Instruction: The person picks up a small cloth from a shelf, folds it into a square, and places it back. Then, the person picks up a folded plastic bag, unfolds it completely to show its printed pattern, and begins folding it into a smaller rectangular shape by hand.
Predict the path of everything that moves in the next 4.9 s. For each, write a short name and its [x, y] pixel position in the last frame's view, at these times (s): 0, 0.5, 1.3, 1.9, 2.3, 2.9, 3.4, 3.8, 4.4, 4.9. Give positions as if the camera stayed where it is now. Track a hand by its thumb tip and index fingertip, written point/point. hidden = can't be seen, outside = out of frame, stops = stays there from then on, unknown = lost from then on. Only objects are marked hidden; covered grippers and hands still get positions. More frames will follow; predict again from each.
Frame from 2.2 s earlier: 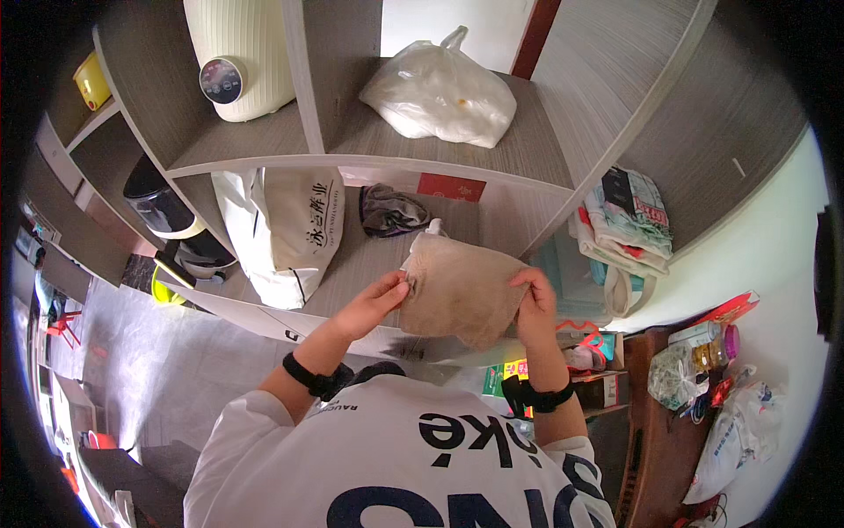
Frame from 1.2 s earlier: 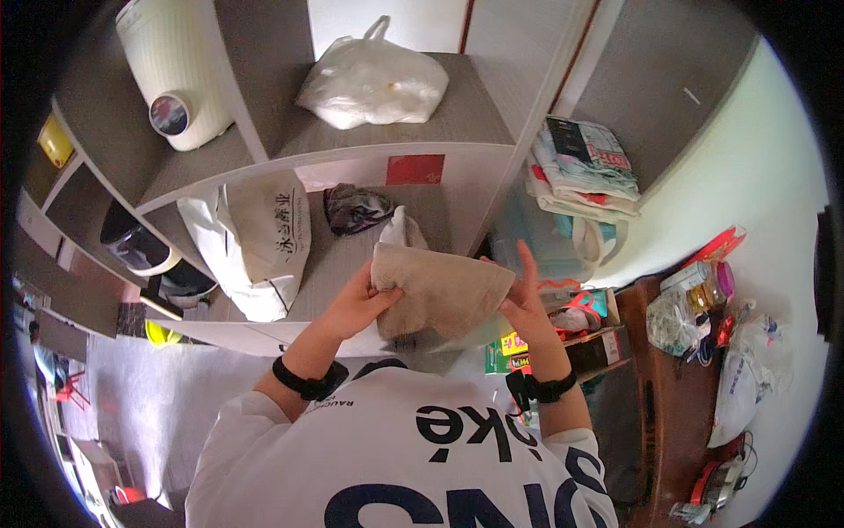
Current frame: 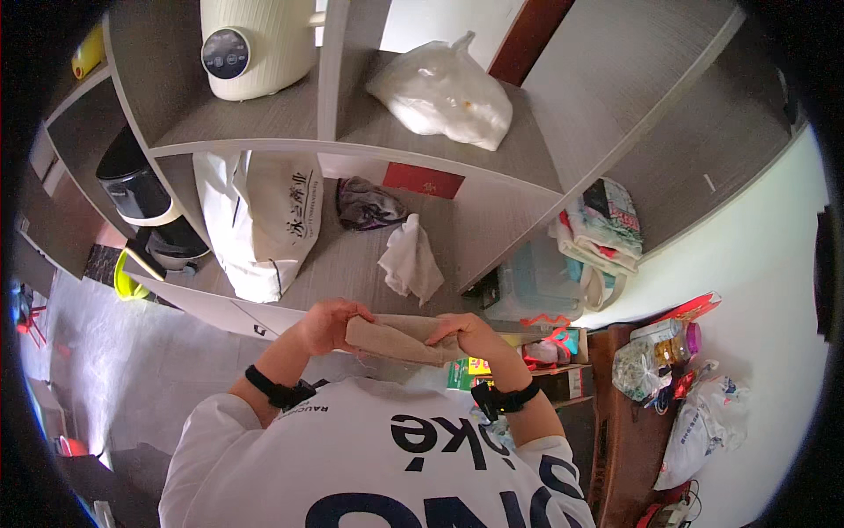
beige folded cloth: [402, 338] [335, 282] [339, 262] [349, 262] [360, 262] stops
small black sachet: [596, 198] [596, 198] [596, 198] [596, 198] [596, 198] [594, 193] [610, 238] [443, 311] [354, 284] [351, 289]
left hand: [356, 310]/[369, 317] [320, 308]/[308, 290] [315, 294]/[310, 274] [323, 297]/[317, 279] [321, 284]/[315, 270] [346, 301]/[347, 277] [356, 300]/[358, 272] [426, 327]/[452, 288] [324, 262]/[370, 263] [358, 286]/[358, 275]
right hand: [454, 340]/[430, 341] [487, 310]/[494, 286] [435, 348]/[438, 318] [449, 348]/[450, 332] [594, 274]/[594, 259] [599, 204]/[600, 208] [644, 257]/[631, 253] [461, 297]/[457, 300] [421, 294]/[430, 290] [425, 288]/[434, 286]

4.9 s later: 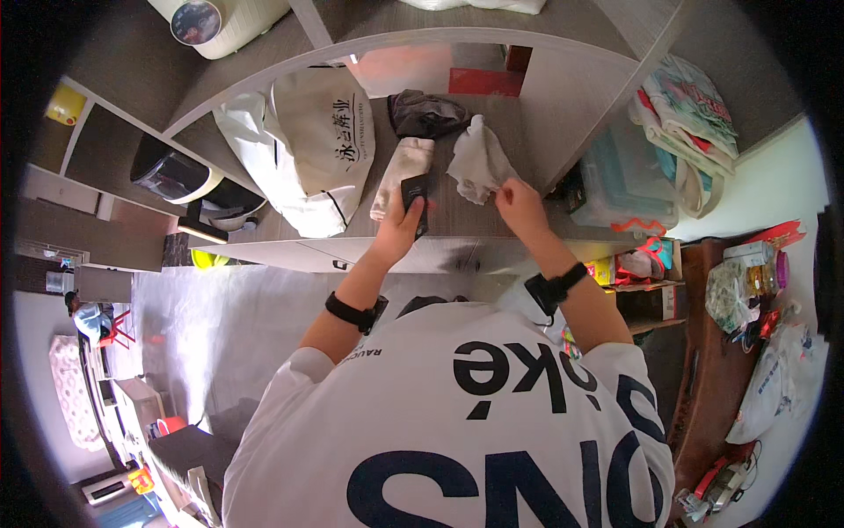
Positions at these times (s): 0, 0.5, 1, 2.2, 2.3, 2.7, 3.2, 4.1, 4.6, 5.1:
small black sachet: [414, 205] [428, 194] [461, 216] [453, 211] [459, 210] [457, 210] [456, 212] [458, 212] [463, 213] [467, 205]
white wiping cloth: [480, 162] [554, 200] [548, 259] [468, 247] [473, 245] stops
left hand: [420, 200]/[420, 189] [431, 190]/[431, 187] [454, 199]/[450, 181] [430, 246]/[445, 221] [429, 245]/[445, 220] [434, 248]/[443, 226] [438, 248]/[440, 236] [443, 257]/[443, 247] [460, 241]/[466, 216] [454, 242]/[465, 214]
right hand: [498, 193]/[508, 190] [625, 189]/[628, 187] [595, 192]/[597, 194] [474, 225]/[471, 199] [489, 220]/[488, 194] stops

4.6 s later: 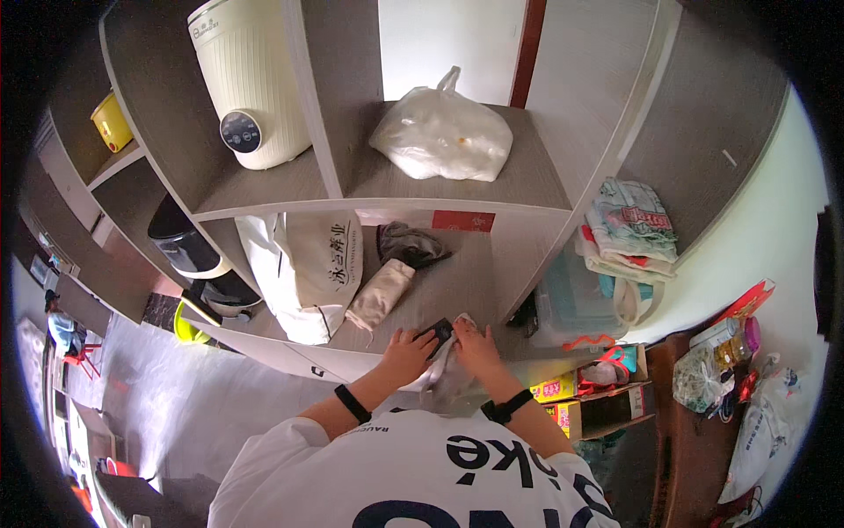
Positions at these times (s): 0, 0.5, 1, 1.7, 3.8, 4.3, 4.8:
small black sachet: [434, 337] [438, 329] [434, 331] [429, 323] [419, 329] [419, 327] [420, 321]
white wiping cloth: [444, 370] [444, 365] [441, 366] [438, 369] [434, 364] [420, 369] [422, 368]
left hand: [430, 361]/[437, 339] [425, 362]/[435, 338] [432, 365]/[434, 338] [428, 360]/[429, 339] [415, 360]/[421, 340] [418, 353]/[422, 332] [419, 355]/[424, 327]
right hand: [458, 343]/[456, 323] [455, 342]/[455, 323] [453, 343]/[449, 328] [436, 331]/[443, 306] [439, 353]/[437, 338] [424, 363]/[425, 341] [424, 357]/[430, 325]

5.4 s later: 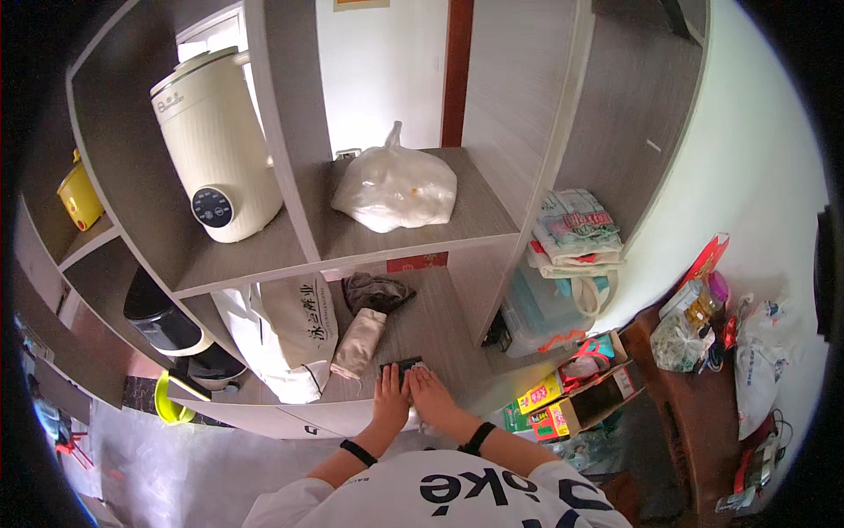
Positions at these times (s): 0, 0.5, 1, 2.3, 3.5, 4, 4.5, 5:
small black sachet: [401, 367] [405, 373] [407, 370] [409, 380] [429, 345] [434, 335] [423, 358] [429, 366]
white wiping cloth: [414, 409] [422, 411] [420, 412] [428, 421] [436, 375] [436, 383] [433, 389] [442, 404]
left hand: [408, 397]/[407, 370] [407, 400]/[411, 375] [407, 399]/[412, 374] [401, 393]/[408, 377] [417, 351]/[425, 349] [434, 345]/[439, 340] [420, 349]/[427, 359] [447, 361]/[447, 353]
right hand: [417, 394]/[413, 372] [421, 394]/[422, 363] [425, 396]/[425, 368] [442, 402]/[443, 395] [441, 345]/[442, 319] [437, 342]/[436, 319] [433, 350]/[428, 341] [440, 352]/[441, 354]

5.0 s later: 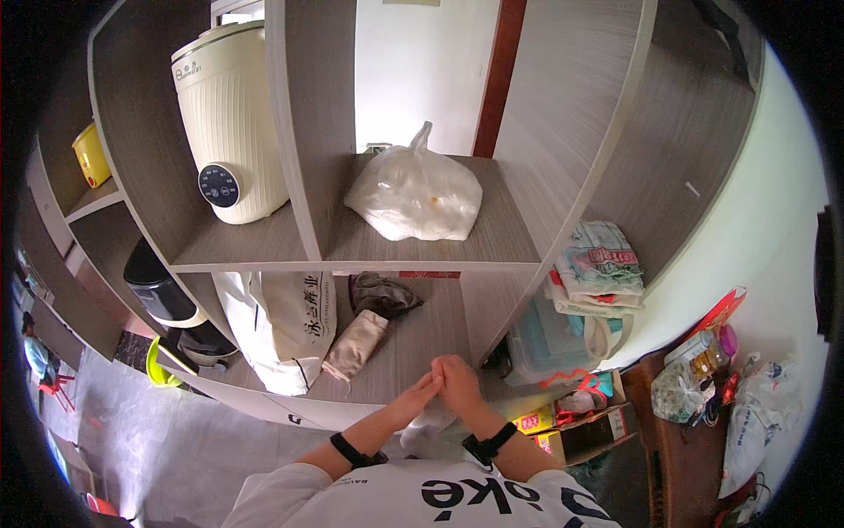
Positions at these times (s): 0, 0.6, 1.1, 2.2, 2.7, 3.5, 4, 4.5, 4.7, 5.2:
small black sachet: [421, 380] [427, 390] [423, 404] [408, 446] [391, 450] [352, 453] [340, 438] [337, 467] [371, 461] [456, 439]
white wiping cloth: [429, 421] [429, 429] [421, 437] [397, 473] [408, 473] [356, 473] [362, 461] [351, 482] [359, 505] [479, 461]
left hand: [441, 379]/[442, 369] [434, 397]/[428, 397] [423, 412]/[419, 407] [398, 451]/[395, 448] [382, 447]/[379, 447] [351, 455]/[361, 444] [344, 428]/[359, 432] [337, 467]/[347, 451] [359, 472]/[366, 459] [447, 439]/[446, 428]
right hand: [436, 368]/[436, 369] [435, 378]/[442, 384] [423, 410]/[436, 404] [435, 456]/[431, 449] [430, 471]/[426, 455] [382, 462]/[380, 447] [373, 450]/[374, 438] [383, 463]/[384, 453] [387, 475]/[379, 460] [500, 437]/[498, 416]

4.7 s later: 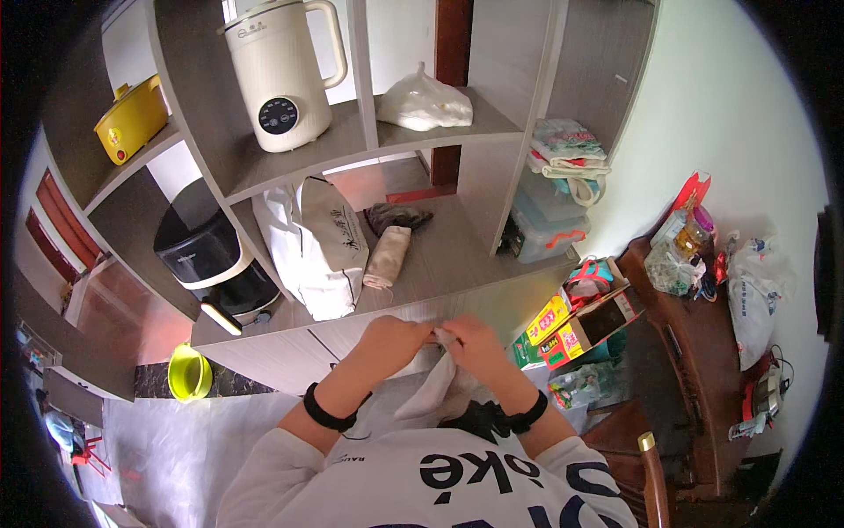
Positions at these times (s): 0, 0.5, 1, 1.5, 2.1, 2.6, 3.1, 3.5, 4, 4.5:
small black sachet: [440, 312] [500, 278] [523, 249] [505, 254] [453, 262] [431, 225] [419, 233] [392, 243] [402, 287] [424, 267]
white wiping cloth: [435, 380] [526, 293] [549, 301] [529, 269] [468, 278] [462, 263] [427, 269] [409, 286] [453, 311] [510, 317]
left hand: [429, 337]/[433, 322] [495, 277]/[490, 270] [521, 250]/[517, 247] [496, 247]/[491, 244] [454, 246]/[448, 243] [426, 205]/[422, 204] [426, 223]/[419, 220] [394, 221]/[391, 219] [401, 276]/[405, 267] [441, 304]/[452, 279]
right hand: [453, 337]/[442, 323] [534, 267]/[527, 250] [545, 273]/[542, 263] [536, 230]/[528, 224] [472, 255]/[471, 246] [480, 236]/[483, 229] [438, 236]/[442, 223] [407, 263]/[411, 257] [481, 291]/[485, 282] [516, 307]/[518, 298]

